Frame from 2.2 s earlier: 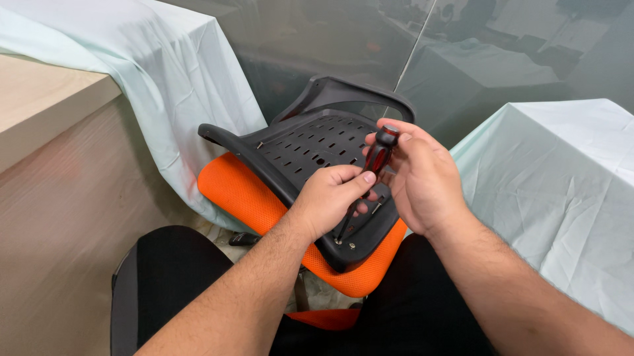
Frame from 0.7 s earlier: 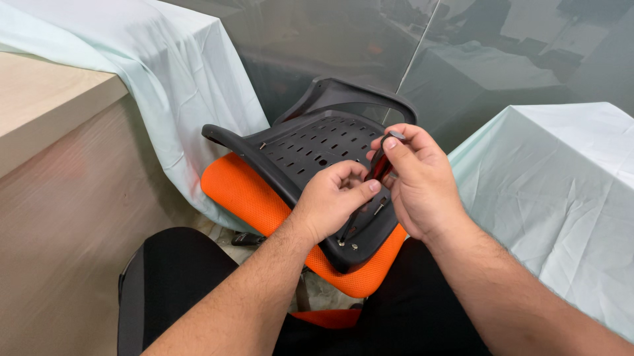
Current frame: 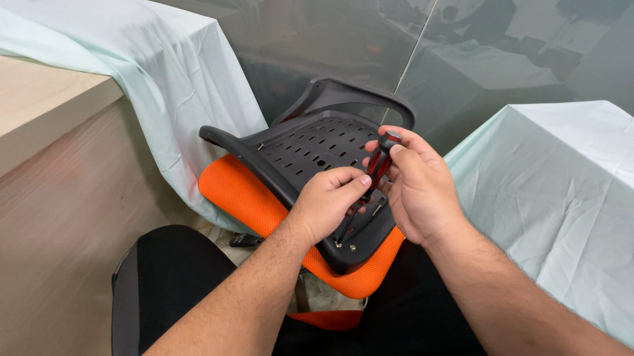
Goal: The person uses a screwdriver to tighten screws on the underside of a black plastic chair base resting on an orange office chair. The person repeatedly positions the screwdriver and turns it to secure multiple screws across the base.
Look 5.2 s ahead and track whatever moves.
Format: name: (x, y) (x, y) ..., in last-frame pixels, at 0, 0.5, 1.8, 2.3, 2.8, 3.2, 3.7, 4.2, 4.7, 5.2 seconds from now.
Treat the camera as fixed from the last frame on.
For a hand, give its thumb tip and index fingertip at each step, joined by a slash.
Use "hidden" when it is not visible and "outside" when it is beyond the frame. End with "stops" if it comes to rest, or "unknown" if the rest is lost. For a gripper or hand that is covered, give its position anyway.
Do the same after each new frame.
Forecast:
right hand: (397, 150)/(384, 132) (406, 150)/(385, 133) (401, 146)/(379, 133) (401, 148)/(380, 139) (389, 149)/(377, 132) (389, 146)/(381, 136) (379, 150)/(386, 132) (391, 148)/(376, 130) (390, 145)/(376, 131) (385, 146)/(373, 130)

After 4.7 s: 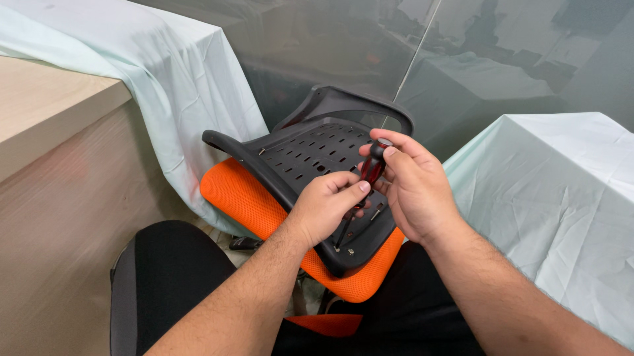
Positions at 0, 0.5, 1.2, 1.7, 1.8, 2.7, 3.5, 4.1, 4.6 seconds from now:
right hand: (391, 151)/(378, 137) (386, 151)/(375, 136) (387, 152)/(380, 135) (393, 156)/(378, 133) (389, 153)/(379, 131) (385, 151)/(374, 134) (394, 151)/(386, 136) (380, 161)/(380, 135) (380, 161)/(388, 141)

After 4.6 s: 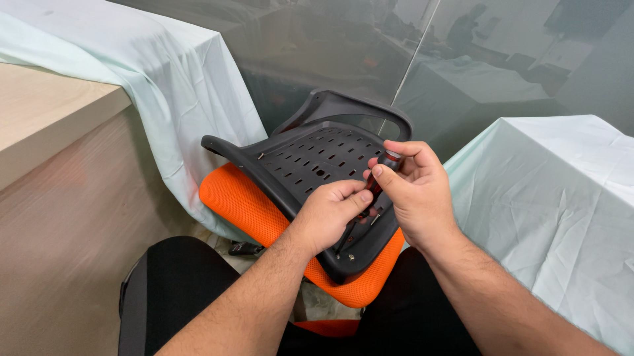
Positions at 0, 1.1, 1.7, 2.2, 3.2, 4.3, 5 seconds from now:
left hand: (370, 193)/(379, 198) (373, 201)/(377, 209) (374, 206)/(372, 203) (373, 204)/(373, 197) (373, 206)/(372, 197) (372, 199)/(369, 196) (373, 201)/(370, 198)
right hand: (379, 167)/(386, 147) (384, 172)/(395, 150) (387, 179)/(388, 143) (382, 170)/(380, 149) (382, 162)/(376, 154) (383, 169)/(375, 154) (379, 166)/(378, 152)

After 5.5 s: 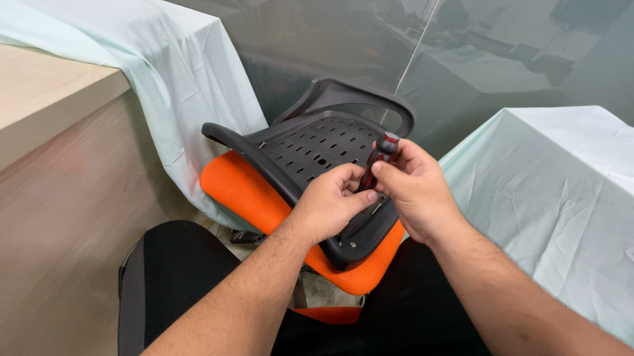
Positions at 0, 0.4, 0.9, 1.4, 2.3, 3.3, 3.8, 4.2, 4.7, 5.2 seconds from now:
red and black screwdriver: (369, 177) (379, 180) (388, 192) (412, 178) (410, 174) (391, 182) (371, 195) stops
black plastic chair base with armrests: (319, 161) (319, 161) (318, 167) (320, 164) (320, 163) (313, 181) (316, 177) stops
orange office chair: (291, 223) (291, 223) (294, 228) (302, 224) (312, 226) (299, 244) (300, 237) stops
left hand: (375, 195)/(372, 186) (348, 188)/(350, 167) (345, 196)/(348, 187) (367, 212)/(363, 205) (350, 205)/(355, 188) (375, 239)/(374, 211) (318, 237)/(310, 235) (319, 231)/(314, 225) (329, 237)/(321, 234) (323, 238)/(323, 239)
right hand: (377, 165)/(374, 147) (378, 179)/(386, 157) (385, 188)/(391, 158) (405, 185)/(407, 161) (402, 183)/(399, 164) (393, 191)/(388, 170) (369, 203)/(366, 186) stops

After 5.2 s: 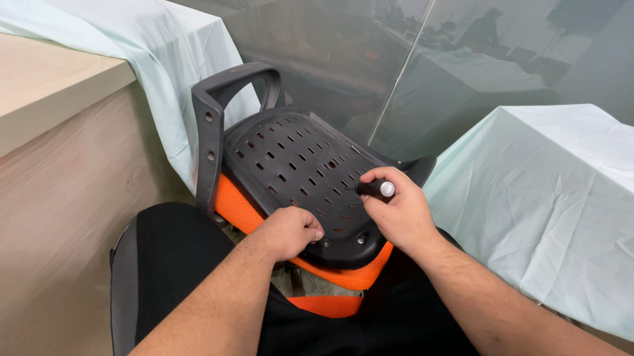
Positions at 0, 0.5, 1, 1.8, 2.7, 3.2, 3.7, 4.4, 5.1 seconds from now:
red and black screwdriver: (367, 189) (366, 194) (364, 196) (365, 183) (359, 184) stops
left hand: (321, 233)/(320, 234) (330, 236)/(329, 242) (319, 241)/(327, 240) (329, 242)/(316, 238) (327, 235)/(333, 236) (327, 241)/(323, 240) (333, 242)/(328, 240) (345, 236)/(336, 231) (334, 239)/(329, 236)
right hand: (364, 197)/(363, 182) (363, 203)/(362, 187) (362, 205)/(361, 189) (370, 172)/(373, 154) (357, 173)/(367, 143) (360, 175)/(361, 141) (357, 166)/(349, 136) (359, 172)/(345, 134) (360, 166)/(356, 133)

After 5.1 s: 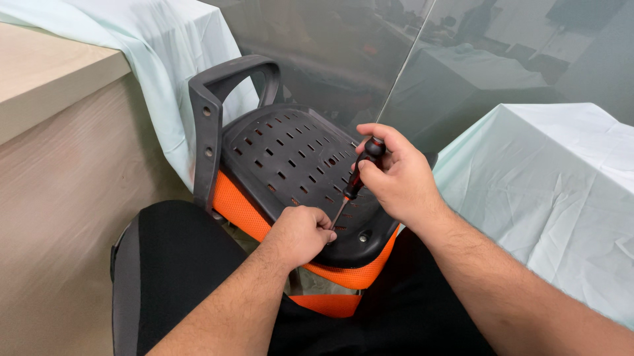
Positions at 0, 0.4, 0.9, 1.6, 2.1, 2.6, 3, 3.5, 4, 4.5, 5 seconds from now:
red and black screwdriver: (356, 180) (353, 180) (353, 178) (353, 178) (353, 183) (344, 196) (350, 184) (357, 182) stops
left hand: (334, 237)/(328, 234) (332, 242)/(323, 240) (334, 241)/(321, 237) (327, 238)/(325, 238) (328, 237)/(331, 236) (352, 204)/(343, 191) (333, 234)/(324, 236) (323, 236)/(327, 237) (323, 232)/(331, 236) (328, 235)/(323, 236) (320, 231)/(326, 231)
right hand: (362, 163)/(358, 130) (354, 165)/(352, 134) (357, 162)/(355, 134) (352, 161)/(357, 127) (351, 169)/(354, 134) (338, 187)/(336, 166) (354, 159)/(358, 130) (364, 157)/(366, 128) (356, 160)/(359, 132) (364, 157)/(364, 133) (367, 158)/(368, 135)

